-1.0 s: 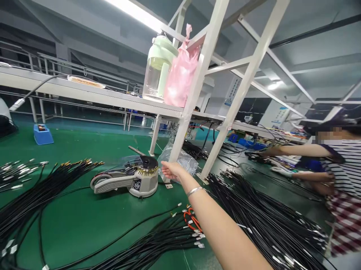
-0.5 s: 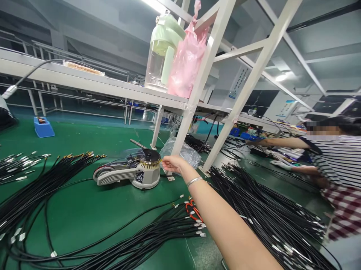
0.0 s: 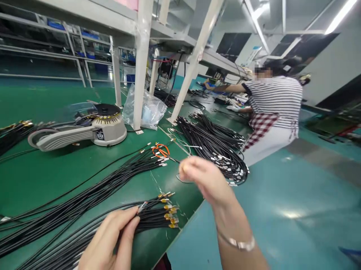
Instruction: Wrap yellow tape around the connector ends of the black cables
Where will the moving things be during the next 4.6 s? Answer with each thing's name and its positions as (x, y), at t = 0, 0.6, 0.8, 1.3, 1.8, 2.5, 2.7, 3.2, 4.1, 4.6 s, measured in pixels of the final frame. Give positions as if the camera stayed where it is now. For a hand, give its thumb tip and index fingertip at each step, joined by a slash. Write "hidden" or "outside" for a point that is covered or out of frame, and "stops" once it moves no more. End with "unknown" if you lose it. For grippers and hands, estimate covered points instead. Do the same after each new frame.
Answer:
piece of yellow tape: (184, 170) (176, 249) (165, 244) (157, 238) (158, 238) (156, 239) (156, 240) (150, 233) (152, 241) (154, 248)
black cable with connector: hidden (159, 231) (157, 235) (154, 240) (155, 240) (153, 238) (153, 237) (147, 236) (149, 244) (151, 251)
right hand: (178, 162)/(179, 168) (177, 249)/(176, 253) (166, 246)/(168, 253) (156, 240)/(159, 250) (155, 242)/(162, 252) (156, 243)/(155, 247) (157, 244)/(154, 244) (166, 242)/(161, 224) (156, 245)/(153, 251) (158, 247)/(155, 256)

